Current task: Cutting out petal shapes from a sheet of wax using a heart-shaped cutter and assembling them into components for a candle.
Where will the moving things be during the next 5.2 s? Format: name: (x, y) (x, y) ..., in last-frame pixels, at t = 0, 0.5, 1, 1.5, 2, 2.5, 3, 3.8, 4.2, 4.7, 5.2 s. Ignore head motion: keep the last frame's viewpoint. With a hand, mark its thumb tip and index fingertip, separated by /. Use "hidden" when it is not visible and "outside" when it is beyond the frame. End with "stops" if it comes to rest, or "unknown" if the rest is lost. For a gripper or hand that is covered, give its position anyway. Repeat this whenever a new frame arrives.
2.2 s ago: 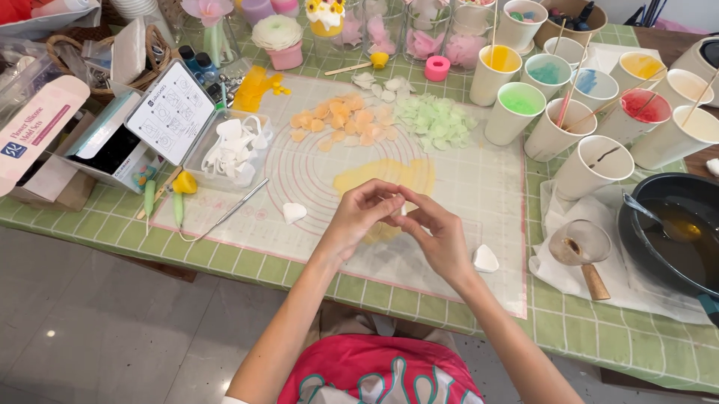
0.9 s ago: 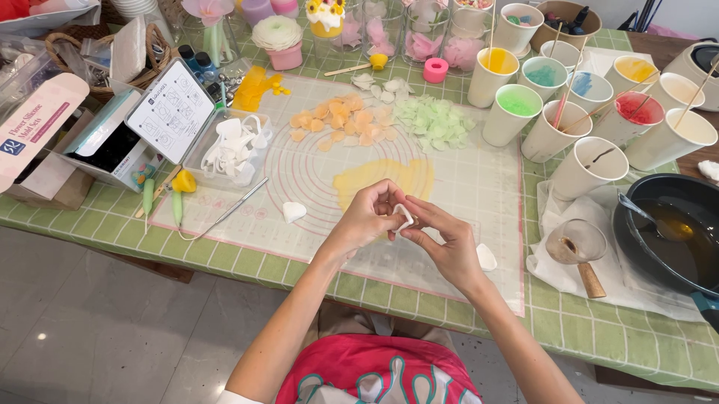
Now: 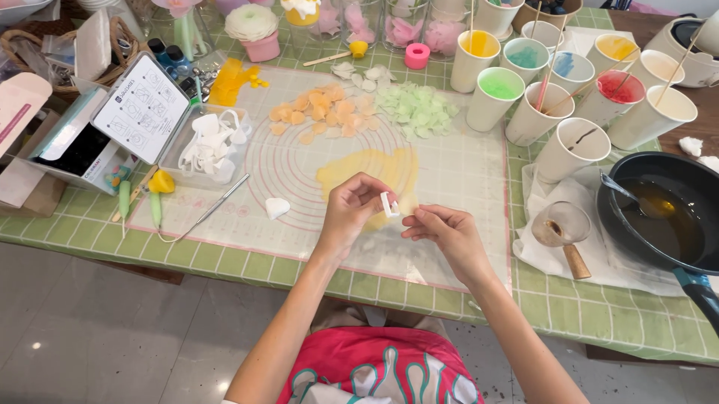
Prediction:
white heart-shaped outline cutter: (388, 204) (411, 257) stops
white concave petal mold half: (471, 246) (471, 246) (471, 246) (452, 226) (429, 204) (425, 201) (430, 200) (435, 200) (430, 201) (431, 198) (434, 197)
white domed petal mold half: (276, 208) (276, 208) (276, 208) (276, 208) (276, 208) (276, 208) (276, 208) (276, 208) (276, 208) (282, 207) (371, 167)
thin yellow wax petal: (409, 208) (452, 211) (453, 218) (437, 206) (426, 206) (423, 205) (427, 204) (431, 203) (428, 205) (429, 199) (433, 199)
left hand: (390, 199)/(386, 194) (413, 233)/(419, 227) (443, 221)/(444, 219) (424, 209)/(426, 205) (423, 207)/(415, 203) (420, 201)/(412, 200) (422, 197)/(416, 196) (426, 195)/(422, 189) (427, 194)/(420, 192) (288, 219)/(283, 193) (371, 172)/(369, 153)
right hand: (423, 213)/(409, 213) (469, 221)/(456, 217) (485, 247)/(490, 232) (455, 231)/(456, 217) (434, 207)/(420, 189) (438, 201)/(423, 190) (442, 197)/(426, 189) (441, 201)/(432, 184) (440, 199)/(430, 187) (450, 193)/(432, 185) (454, 193)/(433, 185)

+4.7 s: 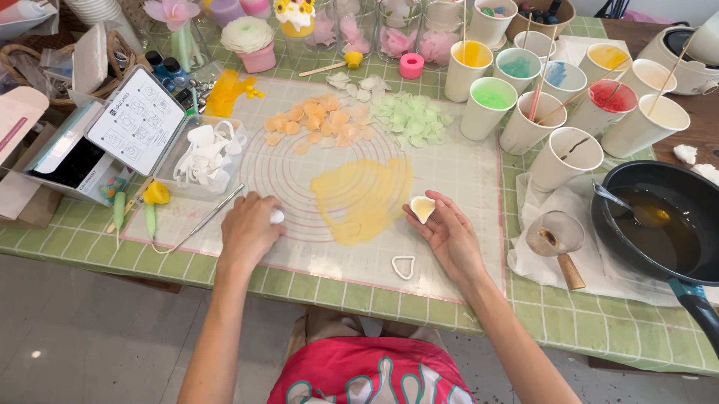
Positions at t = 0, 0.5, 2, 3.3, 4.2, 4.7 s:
white domed petal mold half: (275, 217) (362, 178) (434, 202) (431, 210) (436, 206) (429, 206)
left hand: (282, 228)/(277, 203) (363, 182)/(362, 163) (431, 213)/(420, 195) (430, 213)/(432, 204) (439, 211)/(434, 199) (430, 202)/(429, 199)
right hand: (443, 202)/(425, 194) (447, 202)/(426, 195) (435, 214)/(436, 192) (435, 220)/(432, 204) (442, 214)/(436, 199) (436, 212)/(432, 197)

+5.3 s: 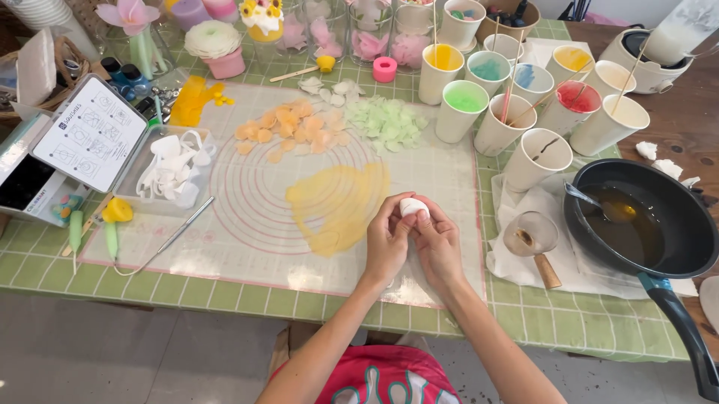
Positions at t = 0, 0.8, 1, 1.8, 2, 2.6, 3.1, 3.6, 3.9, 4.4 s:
white concave petal mold half: (413, 212) (411, 213) (417, 210) (430, 209) stops
white domed petal mold half: (413, 206) (406, 212) (393, 209) (397, 253) stops
thin yellow wax petal: hidden hidden (416, 210) (427, 211) (428, 212) (430, 212) (431, 210) (426, 209) stops
left hand: (414, 213)/(414, 197) (400, 209)/(399, 196) (391, 206)/(387, 199) (423, 205)/(430, 191) (424, 207)/(432, 198) (425, 208)/(432, 197) (426, 206)/(428, 198) (422, 201)/(419, 199) (425, 203)/(422, 202) (417, 202)/(414, 198)
right hand: (422, 212)/(411, 196) (419, 213)/(407, 193) (429, 209)/(414, 191) (440, 211)/(425, 201) (441, 210)/(424, 201) (439, 209)/(423, 202) (441, 207)/(426, 201) stops

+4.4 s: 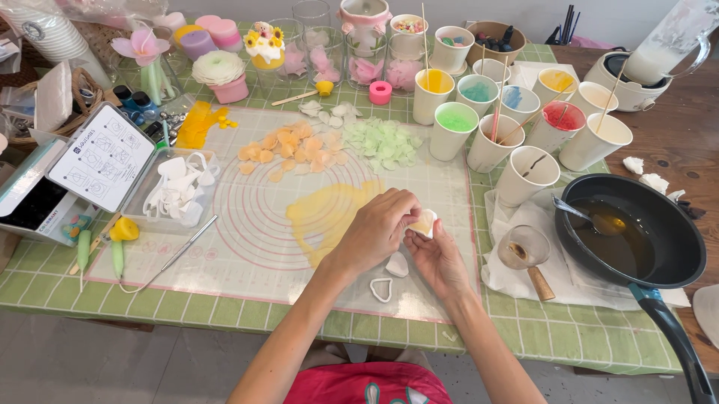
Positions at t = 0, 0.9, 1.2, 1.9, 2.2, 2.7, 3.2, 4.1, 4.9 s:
white concave petal mold half: (425, 223) (427, 256) (426, 254) (429, 259) (431, 259) (430, 254) (435, 230) (435, 223) (436, 230)
thin yellow wax petal: (420, 223) (396, 231) (398, 232) (402, 231) (400, 226) (399, 225) (251, 194) (243, 193) (243, 193)
left hand: (413, 218)/(410, 214) (395, 220)/(400, 204) (401, 225)/(403, 206) (403, 223)/(405, 206) (402, 217)/(403, 203) (397, 224)/(397, 205) (251, 190)/(250, 186) (386, 280)/(387, 258) (356, 275)/(346, 265)
right hand: (441, 222)/(421, 219) (407, 243)/(409, 232) (406, 242)/(408, 233) (406, 238)/(410, 230) (409, 237)/(413, 232) (410, 237)/(414, 230) (447, 220)/(432, 207) (449, 214)/(435, 205) (449, 218)/(436, 215)

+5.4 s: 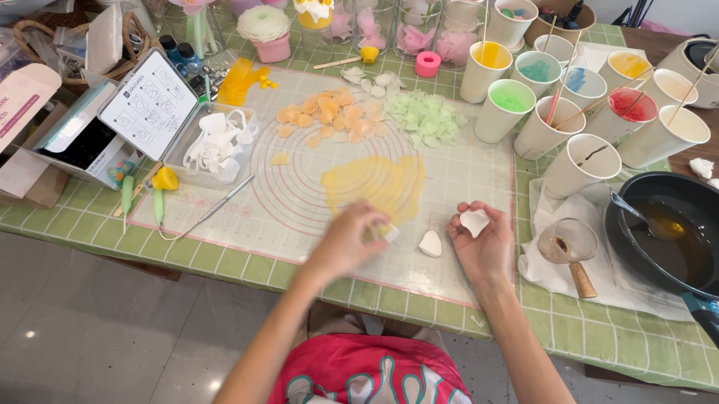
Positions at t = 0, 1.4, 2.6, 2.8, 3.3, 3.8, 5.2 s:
white heart-shaped outline cutter: (385, 231) (383, 220) (384, 218) (383, 217) (384, 221) (388, 221) (363, 195)
white concave petal mold half: (474, 222) (413, 224) hidden hidden hidden (452, 208) (453, 209)
left hand: (384, 246)/(386, 224) (370, 226)/(401, 180) (378, 222)/(377, 213) (379, 223)/(376, 214) (380, 222)/(377, 213) (380, 228)/(382, 221) (365, 207)/(365, 187)
right hand: (490, 209)/(476, 207) (388, 233)/(395, 214) (382, 231)/(391, 216) (381, 232)/(390, 217) (382, 233)/(391, 218) (427, 196)/(430, 192) (433, 197)/(435, 201)

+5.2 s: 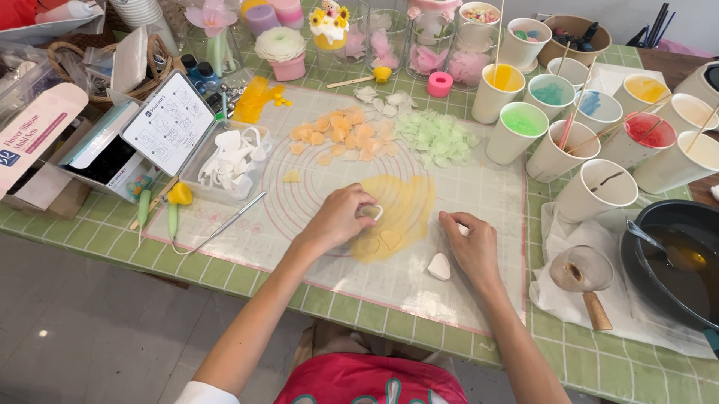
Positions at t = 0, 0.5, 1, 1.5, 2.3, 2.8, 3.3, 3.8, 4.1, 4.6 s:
white heart-shaped outline cutter: (372, 213) (381, 218) (384, 221) (383, 226) (382, 223) (382, 226) (384, 220) (375, 194) (401, 209) (419, 226)
white concave petal mold half: (463, 229) (463, 229) (419, 231) hidden hidden hidden (463, 243) (464, 239) (435, 235) (448, 241)
left hand: (374, 225)/(374, 205) (380, 230)/(383, 209) (380, 232)/(384, 216) (378, 230)/(380, 221) (380, 222)/(374, 226) (377, 232)/(379, 217) (379, 233)/(382, 217) (369, 207)/(373, 186) (392, 216)/(400, 194) (415, 228)/(417, 225)
right hand: (443, 216)/(445, 220) (444, 216)/(446, 219) (407, 226)/(398, 212) (397, 232)/(395, 236) (390, 231)/(391, 227) (392, 233)/(392, 226) (432, 256)/(456, 217) (432, 244)/(453, 219) (408, 240)/(412, 196) (419, 242)/(418, 214)

